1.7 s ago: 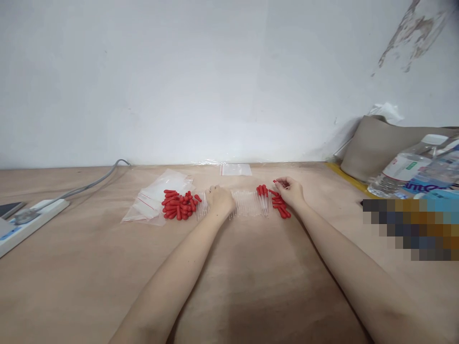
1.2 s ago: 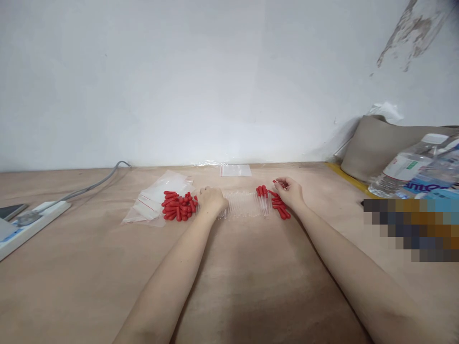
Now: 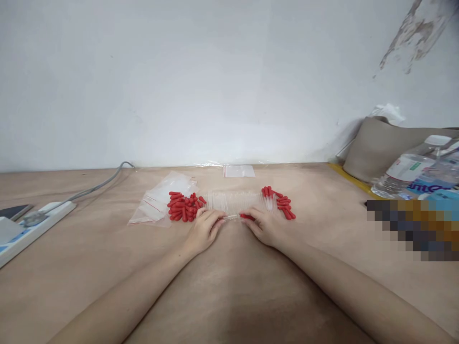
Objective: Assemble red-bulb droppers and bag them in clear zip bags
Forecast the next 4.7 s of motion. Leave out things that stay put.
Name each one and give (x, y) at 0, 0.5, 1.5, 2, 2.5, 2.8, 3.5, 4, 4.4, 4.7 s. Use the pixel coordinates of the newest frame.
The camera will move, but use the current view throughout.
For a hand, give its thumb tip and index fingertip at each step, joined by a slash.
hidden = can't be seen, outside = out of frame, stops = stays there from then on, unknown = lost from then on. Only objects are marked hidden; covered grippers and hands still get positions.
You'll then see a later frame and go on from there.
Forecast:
red rubber bulb: (245, 216) (245, 221) (241, 225) (242, 216) (271, 177) (259, 186) (260, 194) stops
clear dropper tube: (229, 218) (232, 222) (229, 226) (230, 221) (266, 197) (263, 204) (264, 207) stops
red rubber bulb: hidden hidden hidden hidden hidden hidden (277, 194) (278, 193) (283, 175) (250, 211)
clear dropper tube: hidden hidden hidden hidden hidden hidden hidden hidden (233, 186) (228, 210)
left hand: (223, 221)/(226, 219) (225, 225)/(231, 223) (227, 225)/(233, 226) (229, 225)/(232, 222) (231, 229)/(232, 218) (231, 231)/(234, 222) (234, 202)/(232, 200) (238, 204)/(231, 197) (234, 189)/(231, 192) (225, 213)/(226, 211)
right hand: (245, 220)/(240, 217) (244, 224)/(238, 222) (238, 228)/(234, 227) (239, 222)/(235, 218) (267, 174)/(268, 171) (256, 187)/(258, 185) (273, 192)/(276, 196) (275, 192)/(277, 194) (279, 174)/(279, 171) (249, 213)/(246, 211)

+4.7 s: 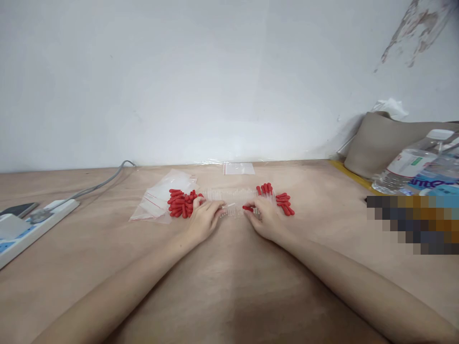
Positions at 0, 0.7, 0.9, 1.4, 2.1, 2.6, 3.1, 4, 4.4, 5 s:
red rubber bulb: (248, 207) (244, 216) (244, 217) (244, 222) (242, 222) (240, 222) (268, 171) hidden hidden hidden
clear dropper tube: (227, 206) (231, 217) (231, 218) (232, 221) (230, 223) (230, 223) (262, 189) hidden hidden hidden
red rubber bulb: hidden hidden hidden hidden hidden hidden hidden (283, 198) (283, 197) (264, 181)
left hand: (224, 210)/(225, 208) (226, 218)/(228, 217) (226, 220)/(229, 218) (225, 221)/(231, 223) (230, 223)/(234, 224) (231, 224)/(235, 223) (228, 219)/(231, 206) (229, 203)/(227, 204) (236, 200)/(232, 200) (237, 197)/(232, 195)
right hand: (248, 209)/(244, 208) (244, 219)/(238, 216) (243, 219)/(237, 217) (243, 223)/(240, 224) (239, 226)/(238, 225) (239, 224)/(235, 223) (262, 172)/(264, 164) (281, 195)/(282, 195) (278, 196)/(282, 194) (266, 181)/(262, 181)

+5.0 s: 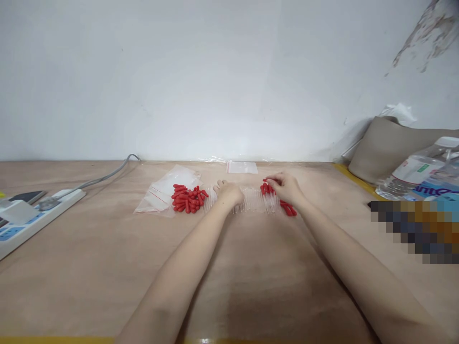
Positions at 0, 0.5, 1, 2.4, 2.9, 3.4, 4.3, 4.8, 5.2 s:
red rubber bulb: (268, 180) (250, 207) (246, 215) (244, 221) (260, 196) (274, 185) hidden hidden hidden
clear dropper tube: (237, 198) (227, 211) (233, 215) (232, 221) (241, 203) (275, 200) hidden hidden hidden
left hand: (239, 194)/(235, 192) (224, 212)/(226, 211) (228, 218)/(231, 216) (233, 223)/(237, 222) (228, 213)/(232, 201) (230, 214)/(234, 212) (226, 205)/(223, 203) (239, 195)/(233, 195) (237, 195)/(230, 194)
right hand: (269, 180)/(265, 180) (253, 210)/(246, 206) (248, 218)/(240, 214) (241, 224)/(234, 222) (252, 197)/(254, 194) (271, 178)/(274, 179) (288, 192)/(288, 195) (286, 193)/(290, 195) (288, 199)/(285, 198)

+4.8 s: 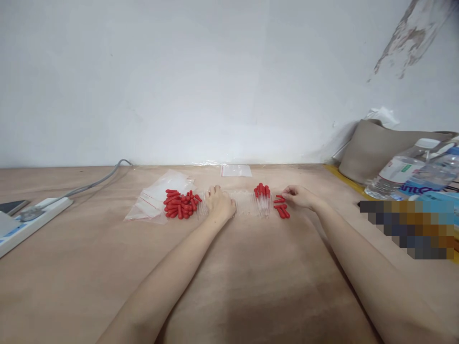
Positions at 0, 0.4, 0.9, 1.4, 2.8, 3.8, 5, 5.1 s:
red rubber bulb: (280, 200) (280, 200) (280, 201) (238, 210) (233, 222) (266, 178) hidden hidden
clear dropper tube: hidden hidden (219, 201) (221, 212) (223, 224) (262, 196) hidden hidden
left hand: (233, 199)/(227, 199) (231, 199)/(224, 198) (221, 194)/(220, 195) (220, 214)/(220, 213) (224, 225)/(229, 222) (218, 213)/(218, 209) (231, 203)/(227, 202) (231, 199)/(227, 201)
right hand: (279, 196)/(283, 198) (281, 202)/(279, 201) (282, 202)/(281, 200) (239, 210)/(234, 207) (231, 225)/(228, 226) (262, 175)/(264, 174) unknown

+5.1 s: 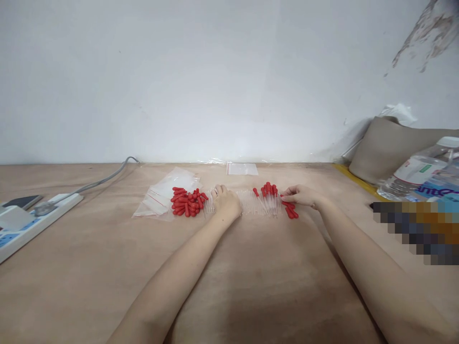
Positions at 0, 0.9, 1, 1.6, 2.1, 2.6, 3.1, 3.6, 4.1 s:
red rubber bulb: hidden (244, 217) (245, 217) (245, 224) (242, 222) (266, 179) (256, 190) (258, 190) hidden
clear dropper tube: hidden (231, 217) (231, 218) (233, 224) (231, 222) (255, 197) (263, 203) (264, 205) hidden
left hand: (238, 198)/(234, 199) (225, 219)/(228, 218) (225, 220)/(228, 218) (224, 223)/(232, 224) (229, 224)/(233, 223) (221, 217)/(226, 208) (224, 219)/(227, 222) (225, 209)/(224, 207) (238, 200)/(233, 194)

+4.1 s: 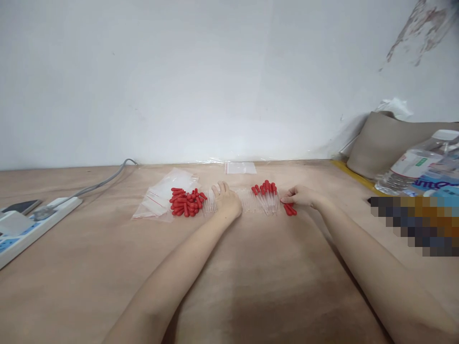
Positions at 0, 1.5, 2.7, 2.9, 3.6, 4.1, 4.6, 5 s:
red rubber bulb: (288, 202) (240, 215) (239, 218) (238, 219) (266, 177) (268, 185) hidden hidden
clear dropper tube: hidden (229, 214) (228, 218) (227, 219) (267, 195) (271, 201) hidden hidden
left hand: (236, 199)/(231, 193) (216, 215)/(228, 214) (221, 220)/(231, 216) (220, 219)/(231, 216) (226, 217)/(229, 203) (224, 214)/(223, 207) (228, 210)/(225, 207) (230, 204)/(225, 200)
right hand: (279, 201)/(290, 204) (241, 216)/(235, 216) (237, 221)/(234, 220) (236, 221)/(232, 219) (259, 171)/(263, 178) (273, 180)/(276, 181) (276, 197)/(285, 199) (283, 213)/(291, 213)

